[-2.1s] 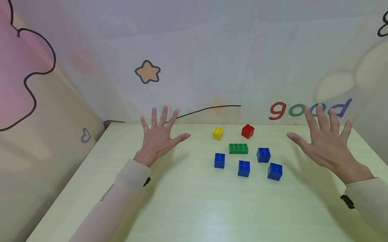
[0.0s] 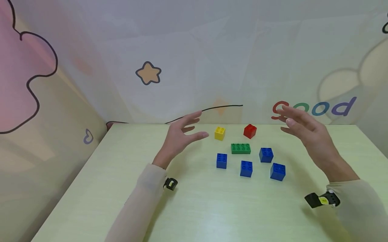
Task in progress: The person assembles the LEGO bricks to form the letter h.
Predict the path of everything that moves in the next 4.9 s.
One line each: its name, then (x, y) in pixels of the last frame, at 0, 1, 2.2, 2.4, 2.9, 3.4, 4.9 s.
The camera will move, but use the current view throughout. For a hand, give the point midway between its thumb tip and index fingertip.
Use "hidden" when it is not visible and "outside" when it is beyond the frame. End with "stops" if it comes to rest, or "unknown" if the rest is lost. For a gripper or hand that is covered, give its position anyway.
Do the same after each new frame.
blue square LEGO brick: (246, 169) (246, 169) (246, 168) (246, 168) (246, 166) (240, 156) (225, 148)
left hand: (206, 123) (218, 140) (222, 153) stops
right hand: (280, 115) (252, 144) (243, 162) (244, 163) (245, 161) (241, 151) (228, 144)

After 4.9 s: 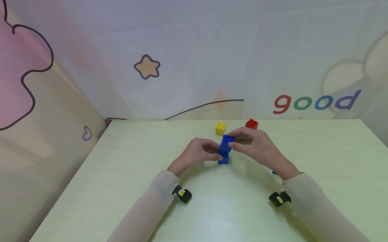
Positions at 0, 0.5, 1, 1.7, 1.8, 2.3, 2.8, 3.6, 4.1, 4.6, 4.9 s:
right hand: (229, 140) (228, 142) (227, 142) (226, 144) stops

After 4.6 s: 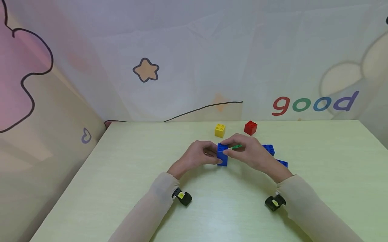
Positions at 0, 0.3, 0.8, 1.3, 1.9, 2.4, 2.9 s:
right hand: (223, 147) (223, 147) (224, 146) (223, 146) (228, 144) (240, 139) (253, 138)

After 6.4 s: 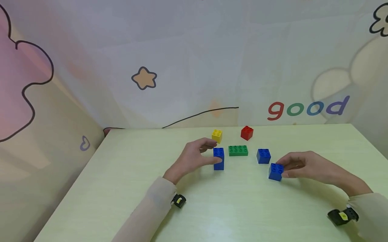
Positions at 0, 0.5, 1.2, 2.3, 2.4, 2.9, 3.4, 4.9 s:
blue square LEGO brick: (276, 172) (277, 172) (278, 171) (279, 170) (279, 170) (279, 170) (279, 170) (275, 148)
left hand: (219, 150) (222, 143) (248, 140) (265, 140) (265, 141) (262, 146) (259, 149) (259, 151)
right hand: (275, 166) (276, 166) (277, 165) (278, 165) (278, 164) (278, 164) (279, 164) (276, 142)

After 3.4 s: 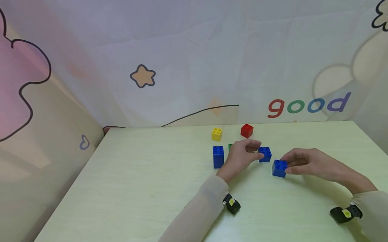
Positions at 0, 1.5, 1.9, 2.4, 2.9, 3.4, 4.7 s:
blue square LEGO brick: (279, 168) (276, 146) (269, 140) (270, 141) (268, 144) stops
right hand: (279, 162) (276, 140) (271, 134) (272, 136) (271, 139) stops

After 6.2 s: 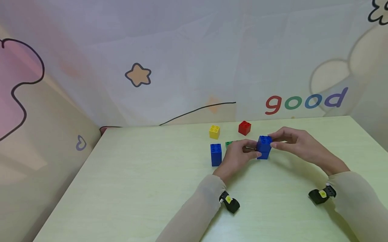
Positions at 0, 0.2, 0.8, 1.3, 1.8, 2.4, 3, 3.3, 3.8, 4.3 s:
right hand: (268, 140) (268, 140) (267, 140) (266, 141) (265, 142) (265, 141) (263, 145) stops

